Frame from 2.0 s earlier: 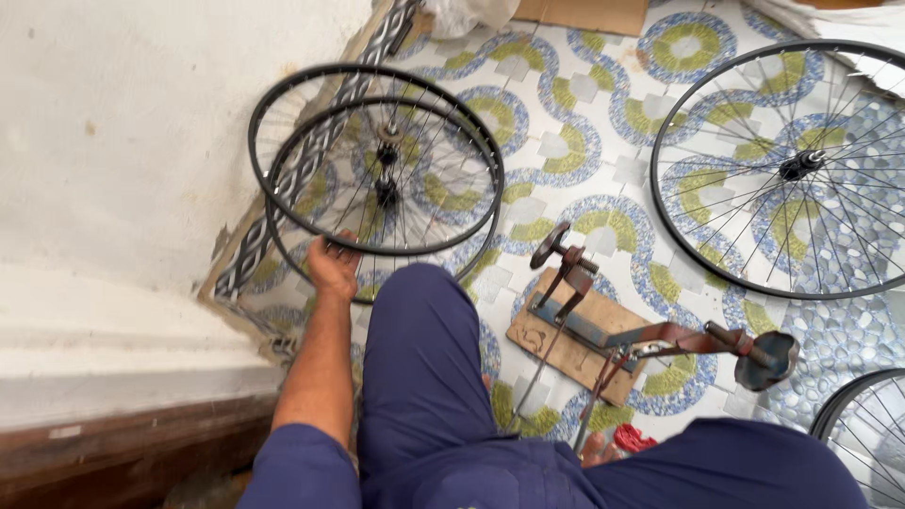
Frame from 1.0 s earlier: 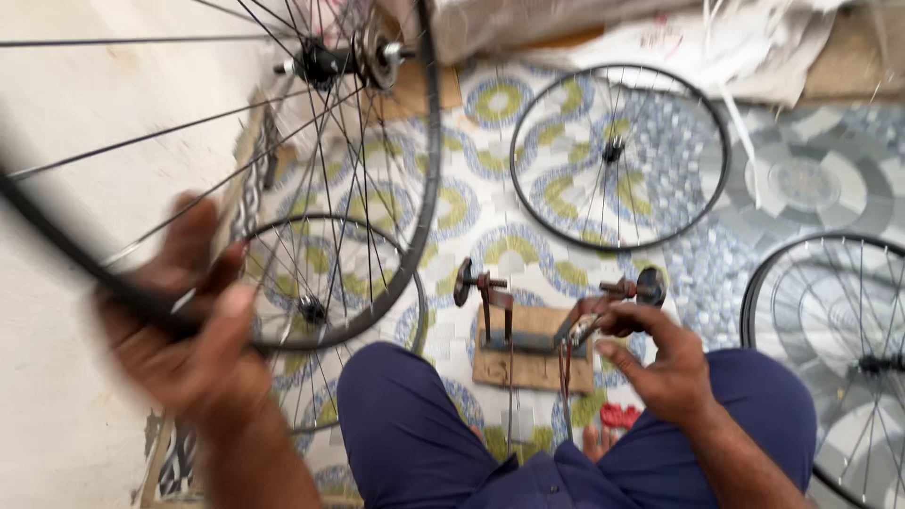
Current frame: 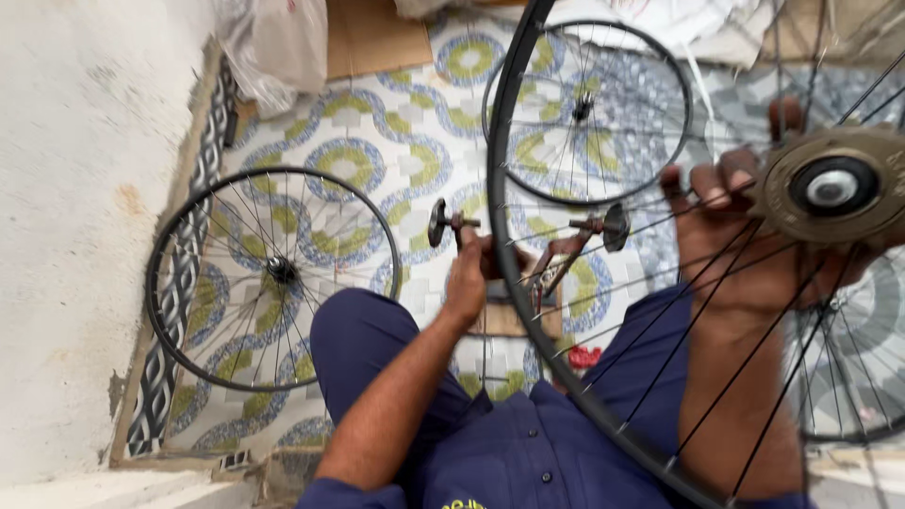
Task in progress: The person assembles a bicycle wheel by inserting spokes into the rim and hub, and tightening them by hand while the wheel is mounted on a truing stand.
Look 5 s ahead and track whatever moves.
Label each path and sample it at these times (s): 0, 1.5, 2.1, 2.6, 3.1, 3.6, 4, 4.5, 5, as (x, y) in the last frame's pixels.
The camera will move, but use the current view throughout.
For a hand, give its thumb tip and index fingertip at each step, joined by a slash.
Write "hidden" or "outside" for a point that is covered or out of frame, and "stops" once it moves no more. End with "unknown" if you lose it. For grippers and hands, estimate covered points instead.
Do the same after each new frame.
black spoked bicycle wheel with freewheel sprocket: (806, 184) (588, 193) (581, 207) (581, 201) (575, 205) (545, 209) (571, 204) (560, 208) (575, 210)
truing stand screw knob: (437, 222) (458, 213) (464, 208) (462, 210) (458, 210) (455, 209) (451, 209) (455, 213) (458, 216)
left hand: (476, 240)/(505, 246) (491, 243)/(445, 230) (463, 230)/(453, 214) (462, 232)/(454, 217) (515, 184)/(482, 147) (533, 193)/(513, 158) (461, 238)/(454, 183) (513, 207)/(487, 159) (441, 227)/(447, 188)
right hand: (899, 241)/(772, 135) (586, 196)/(568, 188) (580, 206)/(567, 197) (576, 202)/(566, 191) (564, 202)/(558, 191) (546, 205)/(532, 219) (556, 210)/(566, 191) (536, 219)/(544, 198) (555, 218)/(561, 195)

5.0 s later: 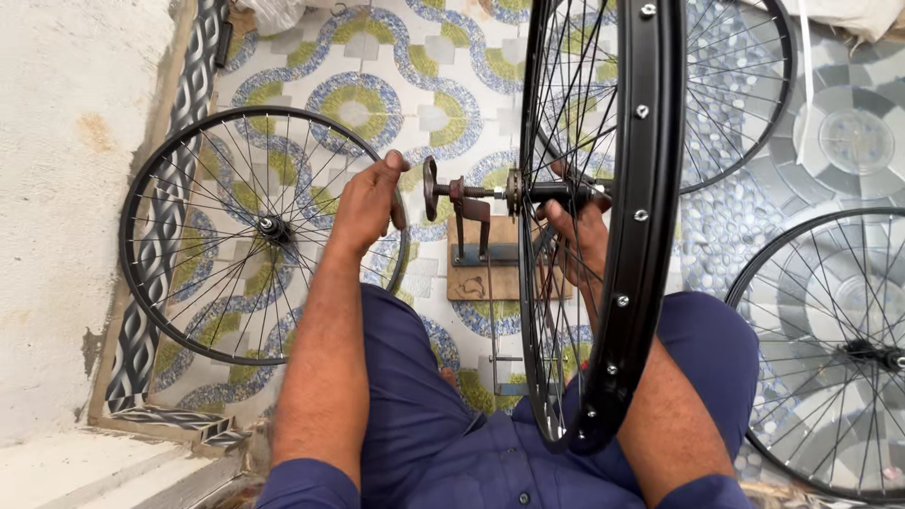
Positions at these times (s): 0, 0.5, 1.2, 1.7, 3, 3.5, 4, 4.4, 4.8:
black spoked bicycle wheel with freewheel sprocket: (568, 191) (569, 189) (566, 190) (570, 188) (574, 192) (523, 184) (540, 179) (521, 183) (512, 176)
truing stand screw knob: (430, 188) (430, 192) (426, 192) (425, 190) (428, 192) (422, 167) stops
left hand: (409, 203)/(418, 151) (434, 226)/(415, 148) (415, 200)/(407, 148) (427, 224)/(422, 160) (391, 160)/(400, 163) (488, 208)/(488, 155) (500, 187)/(494, 163) (499, 193)/(493, 170) (499, 195)/(493, 177)
right hand: (544, 202)/(554, 168) (555, 200)/(556, 172) (552, 202)/(553, 175) (553, 198)/(554, 173) (549, 203)/(549, 171) (510, 209)/(507, 190) (641, 166)/(652, 157) (668, 156)/(648, 142) (704, 136)/(656, 123)

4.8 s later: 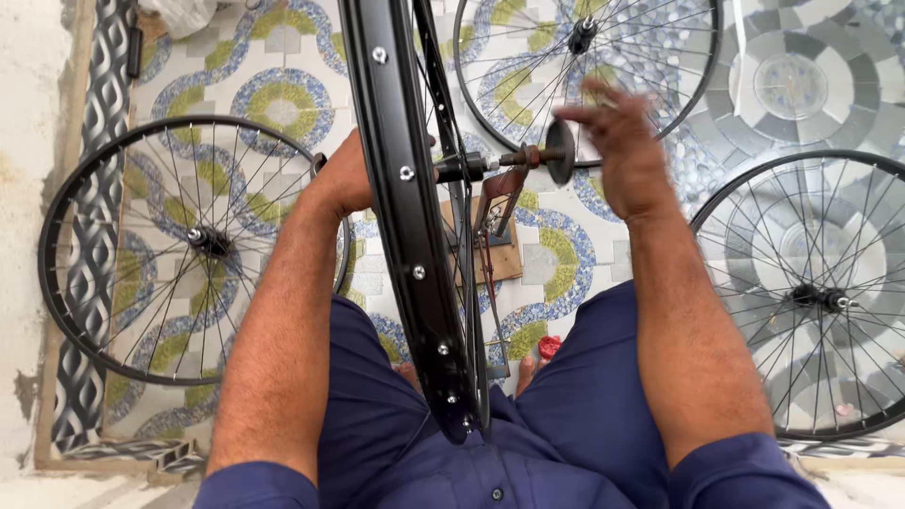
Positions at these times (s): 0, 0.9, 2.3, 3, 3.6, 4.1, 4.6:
black spoked bicycle wheel with freewheel sprocket: (413, 170) (428, 179) (438, 174) (460, 186) stops
truing stand screw knob: (318, 164) (318, 164) (318, 164) (336, 162) (350, 160) (353, 156) (337, 165)
left hand: (429, 184)/(424, 165) (424, 196)/(420, 164) (430, 174)/(427, 135) (405, 167)/(381, 117) (389, 152)/(365, 154) (388, 144)/(366, 144) (369, 129)/(351, 127)
right hand: (632, 103)/(590, 91) (680, 112)/(632, 79) (586, 150)/(575, 126) (564, 150)/(580, 119) (535, 169)/(574, 145) (555, 164)/(572, 156) (545, 127)/(556, 125)

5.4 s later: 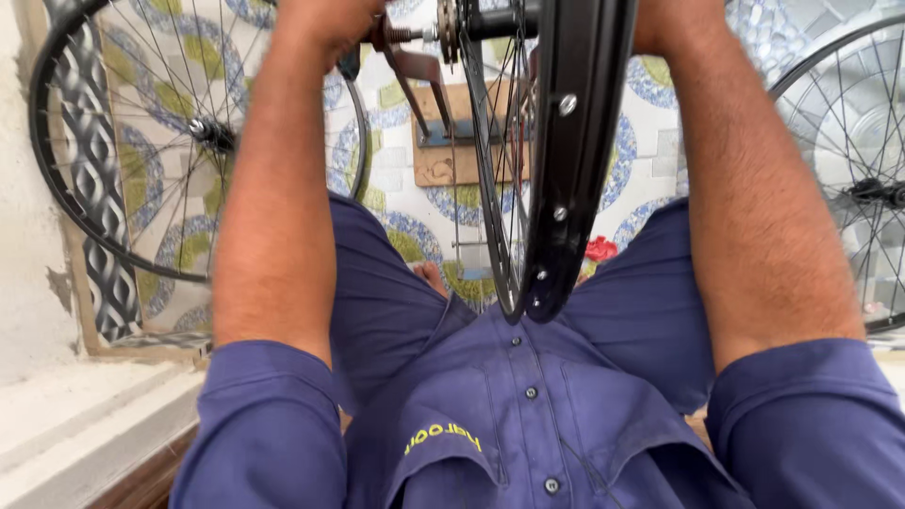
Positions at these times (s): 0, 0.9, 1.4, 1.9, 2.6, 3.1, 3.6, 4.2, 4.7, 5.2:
truing stand screw knob: (346, 54) (360, 24) (350, 47) (350, 40) outside outside outside stops
truing stand screw knob: hidden (629, 44) hidden hidden (627, 22) hidden hidden hidden hidden hidden
left hand: outside/(387, 1) outside outside outside outside (433, 19)/outside (435, 38)/(432, 8) (432, 20)/(431, 18) (442, 34)/outside (438, 33)/outside
right hand: (601, 23)/(610, 14) outside/(609, 5) (604, 15)/(632, 15) (614, 14)/(638, 7) outside (564, 25)/outside (549, 54)/outside (542, 63)/outside stops

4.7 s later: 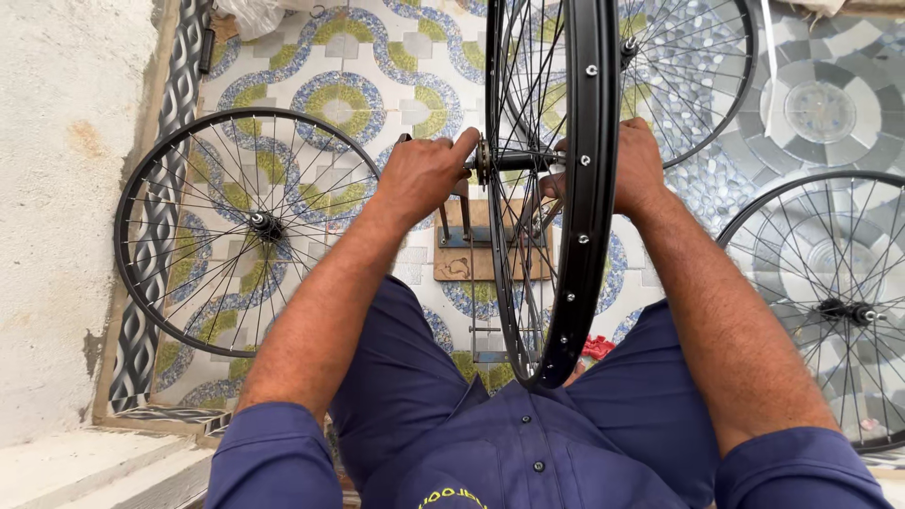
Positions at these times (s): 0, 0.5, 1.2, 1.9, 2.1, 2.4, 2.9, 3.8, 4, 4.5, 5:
left hand: (466, 173)/(464, 142) (463, 173)/(462, 138) (467, 181)/(471, 131) (467, 191)/(468, 135) (469, 181)/(467, 136) (464, 194)/(470, 134) (470, 179)/(463, 164) (492, 283)/(477, 263) (457, 303)/(451, 293) (461, 305)/(456, 293) (453, 294)/(448, 285)
right hand: (543, 198)/(566, 155) (541, 201)/(567, 153) (541, 201)/(565, 163) (542, 192)/(587, 161) (551, 188)/(588, 151) (542, 192)/(579, 162) (544, 175)/(557, 161) (563, 142)/(564, 143) (572, 236)/(568, 233) (535, 319)/(537, 319) (541, 322)/(543, 312)

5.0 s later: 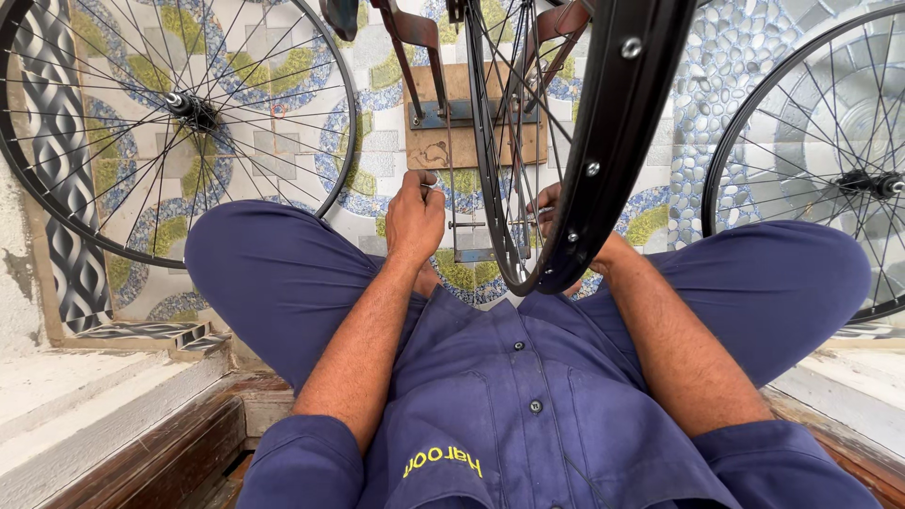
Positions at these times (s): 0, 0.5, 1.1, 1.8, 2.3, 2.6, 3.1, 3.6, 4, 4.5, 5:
black spoked bicycle wheel with freewheel sprocket: (552, 42) (552, 42) outside (555, 52) (554, 59) (554, 59) (550, 60) (524, 11) outside outside outside
left hand: (434, 192)/(428, 181) (495, 186)/(476, 157) (527, 216)/(480, 151) (529, 244)/(544, 122) (505, 306)/(485, 267) (494, 281)/(492, 256) (498, 281)/(495, 258) (507, 209)/(482, 166) (468, 222)/(469, 172) (429, 185)/(418, 151) (411, 194)/(405, 168)
right hand: (536, 220)/(538, 207) (554, 156)/(560, 137) outside (561, 6)/outside (561, 9)/(549, 27) (561, 4)/(552, 18) outside/(554, 9) (549, 31)/outside (752, 188)/(791, 155) (651, 305)/(661, 296) (604, 266)/(600, 253)

